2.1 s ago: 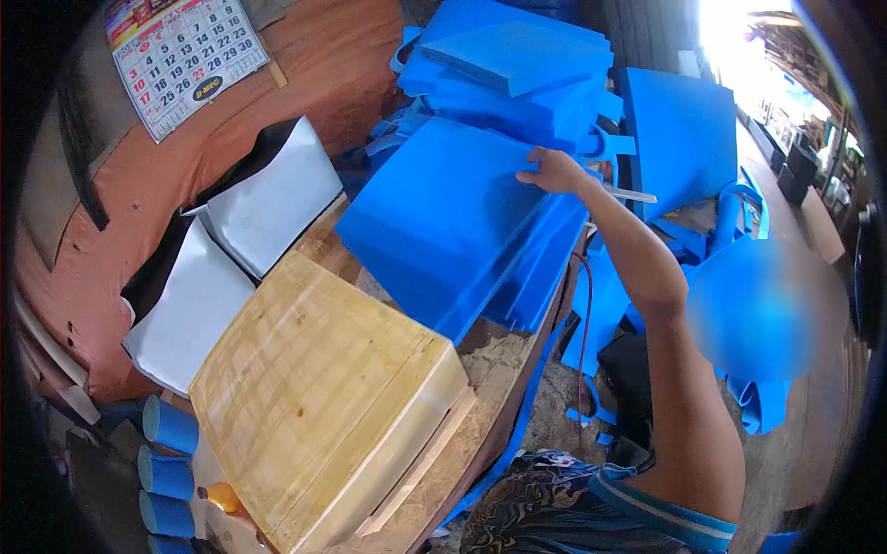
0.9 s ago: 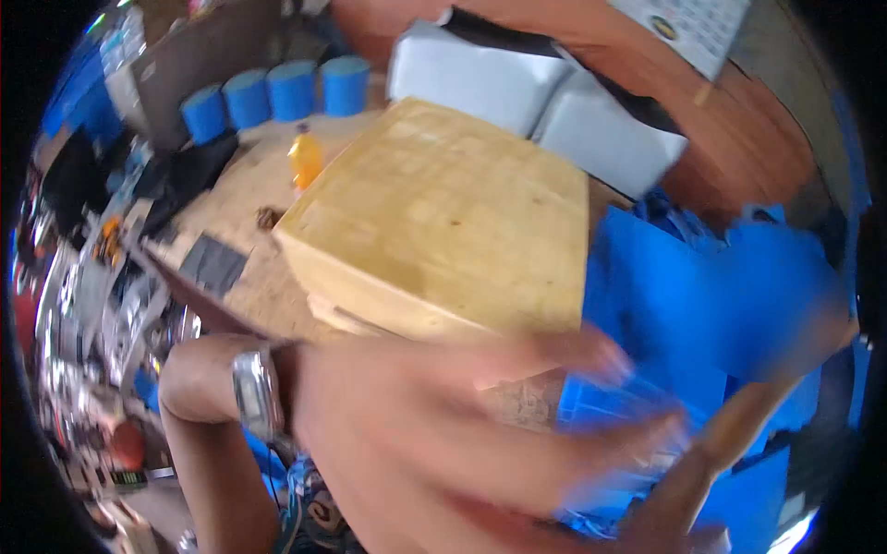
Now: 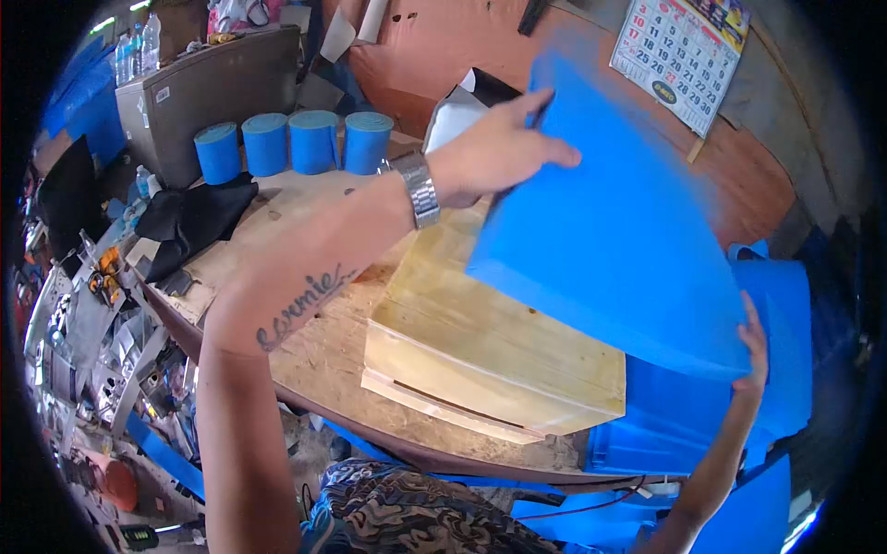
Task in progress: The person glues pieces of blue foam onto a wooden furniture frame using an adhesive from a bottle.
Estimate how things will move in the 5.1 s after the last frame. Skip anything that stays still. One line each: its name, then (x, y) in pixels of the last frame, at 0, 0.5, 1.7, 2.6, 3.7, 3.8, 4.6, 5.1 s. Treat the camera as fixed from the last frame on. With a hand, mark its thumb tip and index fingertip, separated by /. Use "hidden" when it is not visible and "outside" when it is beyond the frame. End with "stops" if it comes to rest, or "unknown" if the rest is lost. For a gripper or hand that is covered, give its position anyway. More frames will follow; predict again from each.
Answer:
thick blue foam slab: (610, 242) (522, 242) (501, 276) (579, 318) (591, 312) (611, 308) (549, 295) (499, 265)
left hand: (578, 151)/(562, 108) (431, 230)/(417, 204) (425, 242)/(415, 221) (452, 329)/(479, 246) (487, 380)/(514, 308) (492, 383)/(512, 301) (363, 266)/(375, 252) (461, 156)/(463, 179)
right hand: (754, 329)/(749, 296) (679, 368)/(694, 329) (666, 350)/(669, 327) (644, 363)/(646, 339) (636, 342)/(664, 287) (613, 351)/(619, 305) (658, 375)/(640, 363) (663, 378)/(641, 375)

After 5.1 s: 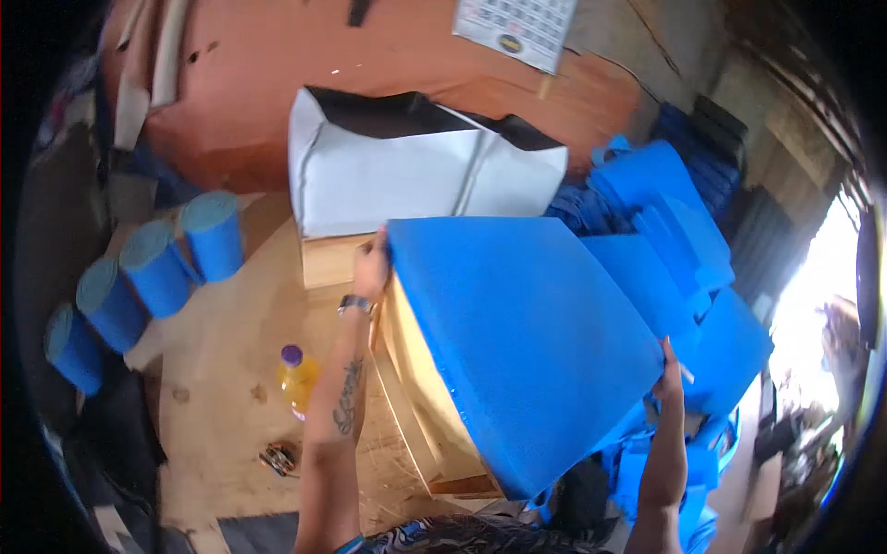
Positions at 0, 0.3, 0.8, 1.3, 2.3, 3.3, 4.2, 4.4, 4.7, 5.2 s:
thick blue foam slab: (520, 339) (524, 335) (536, 346) (621, 309) (554, 325) (503, 346) (506, 343) (514, 352) (523, 356) (540, 387)
left hand: (382, 225)/(389, 249) (374, 221)/(374, 232) (573, 206)/(542, 169) (557, 228)/(537, 223) (553, 226)/(527, 232) (479, 221)/(425, 227) (511, 289)/(464, 249) (518, 324)/(474, 277) (514, 325)/(475, 279) (536, 506)/(462, 447)
right hand: (669, 336)/(644, 339) (681, 340)/(643, 336) (662, 352)/(623, 347) (652, 374)/(638, 335) (683, 302)/(654, 289) (513, 224)/(518, 228) (506, 216)/(504, 220) (524, 198)/(520, 171) (612, 294)/(609, 235) (570, 463)/(546, 428)

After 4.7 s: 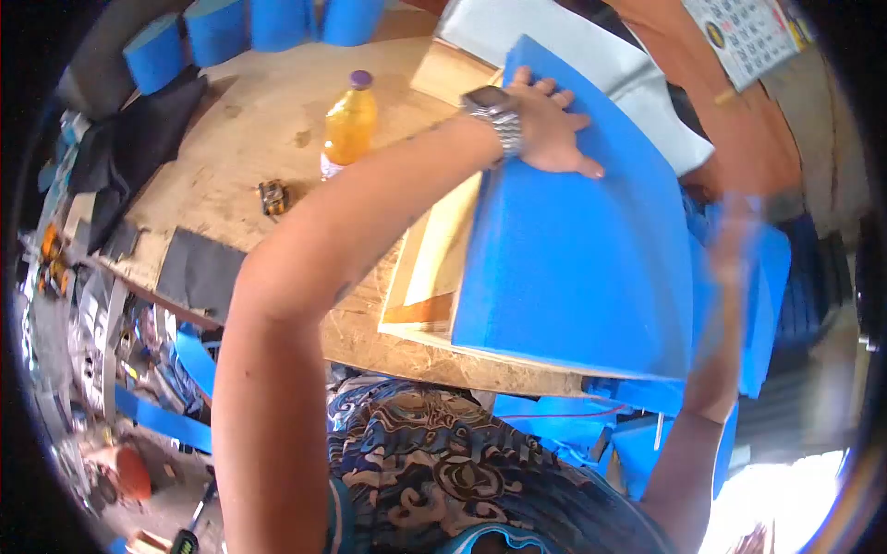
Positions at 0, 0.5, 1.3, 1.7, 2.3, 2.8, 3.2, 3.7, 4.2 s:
thick blue foam slab: (575, 235) (588, 228) (620, 263) (596, 227) stops
plastic bottle of amber glue: (348, 127) (348, 127) (348, 127) (348, 127) (348, 127) (328, 113) (812, 420) (779, 363) (835, 261)
left hand: (596, 171)/(582, 115) (474, 381)/(456, 237) (564, 375)/(587, 279) (628, 373)/(580, 244) (364, 191)/(293, 155) (326, 129)/(331, 114) unknown
right hand: (718, 190)/(740, 130) (548, 365)/(563, 279) (738, 361)/(769, 296) (700, 380)/(726, 316) (718, 411)/(716, 379) (705, 430)/(738, 409) (773, 350)/(827, 378) (770, 361)/(808, 346) (792, 273)/(803, 229)

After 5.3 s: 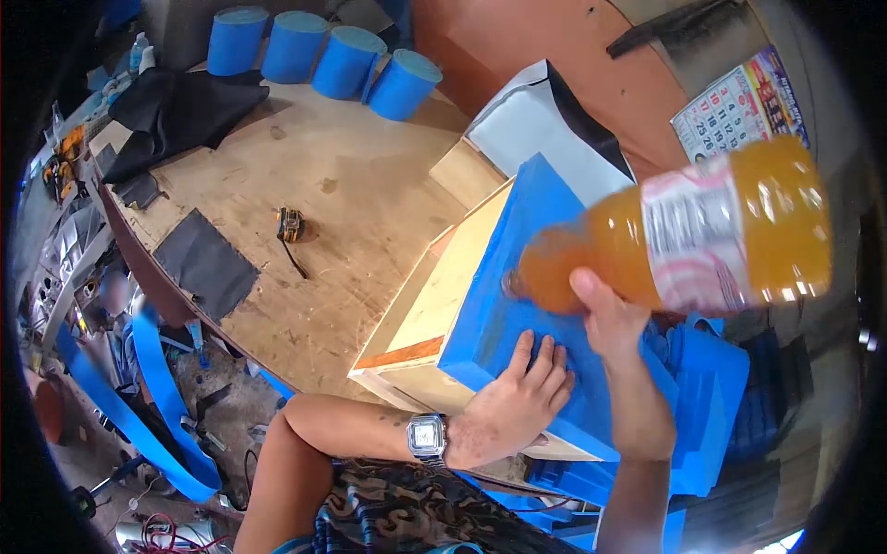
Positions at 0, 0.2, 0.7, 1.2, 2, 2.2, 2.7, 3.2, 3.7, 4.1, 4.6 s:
thick blue foam slab: (554, 312) (561, 281) (566, 294) (559, 306) (552, 302) (549, 297) (557, 304) (577, 310) (594, 328) (607, 334) (601, 333)
plastic bottle of amber glue: (679, 238) (687, 312) (675, 258) (651, 186) (606, 108) (621, 136) (655, 186) (667, 210) (675, 218) (688, 245) (695, 275)
left hand: (542, 427)/(566, 372) (550, 439)/(565, 377) (537, 435)/(569, 372) (537, 437)/(570, 376) (533, 443)/(572, 378) (546, 442)/(575, 377) (551, 442)/(576, 381) (565, 440)/(586, 382) (569, 437)/(590, 379) (576, 432)/(594, 383) (565, 442)/(570, 384)
right hand: (567, 292)/(576, 247) (576, 316)/(583, 270) (578, 277)/(599, 223) (582, 196)/(594, 172) (576, 113)/(586, 115) (594, 136)/(600, 138) (629, 187)/(637, 186) (644, 211)/(650, 211) (650, 226)/(658, 223) (666, 248)/(672, 245) (676, 274)/(676, 271)

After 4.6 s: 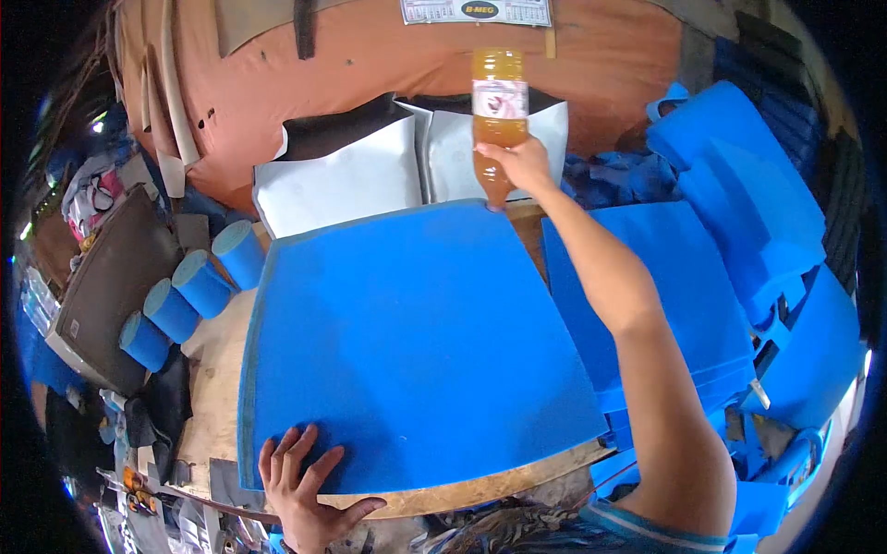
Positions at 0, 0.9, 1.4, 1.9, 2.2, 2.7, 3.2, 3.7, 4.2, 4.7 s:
plastic bottle of amber glue: (499, 122) (541, 144) (594, 194) (652, 252) (624, 221) (738, 410) (145, 427) (186, 431) (293, 442) (443, 405)
left hand: (393, 506)/(333, 457) (393, 500)/(334, 454) (389, 498)/(336, 454) (387, 498)/(334, 453) (384, 494)/(338, 453) (293, 538)/(222, 500) (334, 486)/(301, 434) (339, 482)/(306, 435) (338, 481)/(307, 440) (335, 475)/(313, 449)
right hand: (481, 150)/(491, 141) (524, 162)/(525, 159) (567, 227)/(561, 209) (618, 298)/(609, 263) (593, 277)/(594, 253) (697, 467)/(704, 377) (173, 477)/(167, 441) (208, 485)/(208, 450) (292, 500)/(320, 469) (399, 487)/(439, 444)

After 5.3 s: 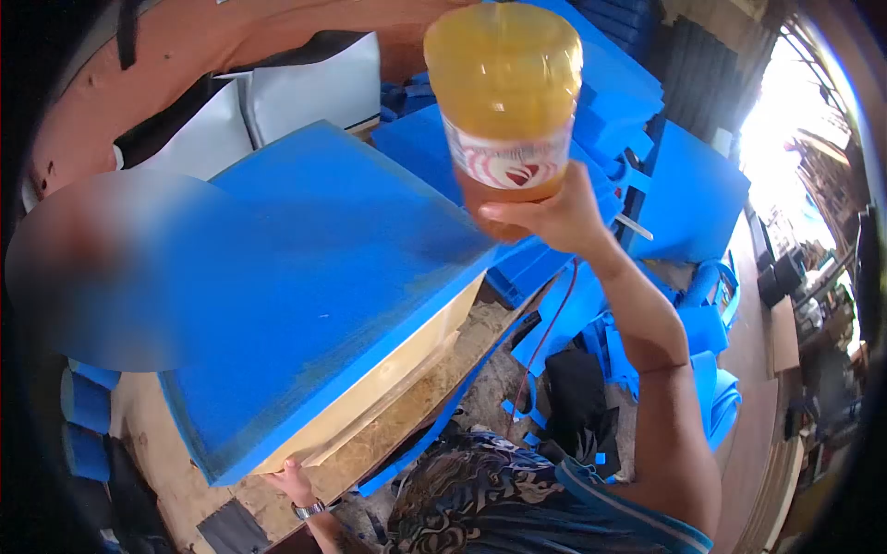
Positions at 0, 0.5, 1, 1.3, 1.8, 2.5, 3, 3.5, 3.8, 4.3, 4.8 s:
plastic bottle of amber glue: (506, 122) (537, 89) (103, 159) (139, 142) (244, 76) (316, 67) (221, 120) (105, 262) (75, 339) (483, 95) (76, 181)
left hand: (279, 457)/(254, 451) (289, 460)/(274, 456) (310, 453)/(266, 434) (311, 455)/(260, 437) (321, 452)/(274, 442) (313, 460)/(272, 439) (311, 456)/(272, 447) (307, 451)/(278, 450) (290, 456)/(273, 451) (308, 458)/(295, 448) (309, 458)/(269, 436)
right hand: (488, 211)/(495, 172) (501, 190)/(507, 132) (103, 215)/(114, 189) (138, 183)/(154, 152) (230, 112)/(247, 97) (284, 116)/(301, 91) (216, 185)/(233, 156) (159, 321)/(152, 243) (131, 413)/(129, 345) (438, 195)/(445, 152) (85, 241)/(85, 202)

